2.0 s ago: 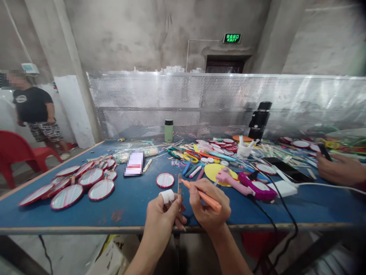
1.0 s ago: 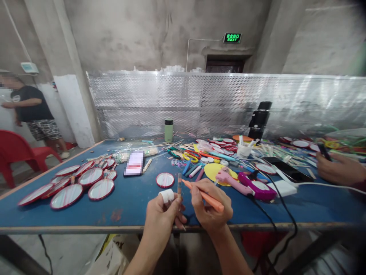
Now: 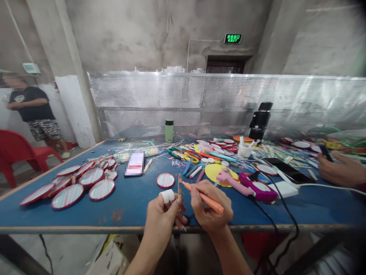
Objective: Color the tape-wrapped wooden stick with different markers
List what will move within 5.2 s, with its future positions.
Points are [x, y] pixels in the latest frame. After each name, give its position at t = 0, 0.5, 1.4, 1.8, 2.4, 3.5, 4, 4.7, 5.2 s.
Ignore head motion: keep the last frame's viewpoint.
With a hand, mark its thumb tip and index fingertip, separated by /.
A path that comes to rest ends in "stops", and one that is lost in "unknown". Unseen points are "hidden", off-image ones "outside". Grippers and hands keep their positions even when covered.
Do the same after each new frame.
tape-wrapped wooden stick: [180, 193] [179, 193] [180, 192] [179, 192] [180, 192] hidden hidden [168, 203] [183, 191]
orange marker: [202, 196] [202, 197] [202, 198] [203, 197] [202, 198] [162, 164] stops
cream marker: [148, 166] [148, 166] [148, 166] [148, 166] [148, 166] [148, 166] [154, 157] [166, 140] [217, 169]
right hand: [194, 190]/[190, 190] [194, 190]/[191, 191] [194, 190]/[191, 192] [195, 190]/[191, 192] [193, 190]/[191, 192] [163, 163]/[164, 165] unknown

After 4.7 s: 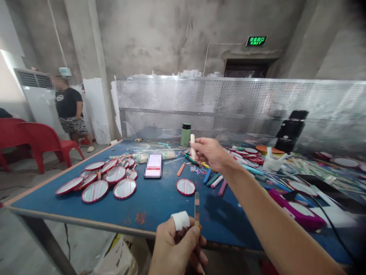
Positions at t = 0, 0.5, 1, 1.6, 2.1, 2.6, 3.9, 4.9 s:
tape-wrapped wooden stick: [197, 218] [213, 206] stops
cream marker: [193, 147] [260, 188] [261, 220] [250, 221] [249, 220] [250, 221] [252, 223] [247, 225]
left hand: [204, 224]/[200, 230] [219, 205]/[217, 211] stops
right hand: [190, 145]/[189, 152] [249, 184]/[246, 184] [237, 207]/[231, 207] [229, 210]/[225, 209] [229, 210]/[224, 209] [229, 210]/[225, 209] [230, 210]/[225, 211] [228, 212]/[224, 214]

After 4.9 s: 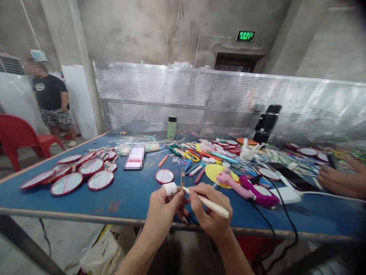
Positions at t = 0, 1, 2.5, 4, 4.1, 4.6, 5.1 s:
cream marker: [206, 202] [207, 201] [216, 191] [210, 187] [211, 187] [214, 187] [210, 185]
right hand: [194, 193]/[190, 195] [194, 192]/[191, 193] [200, 180]/[196, 179] [198, 179]/[194, 179] stops

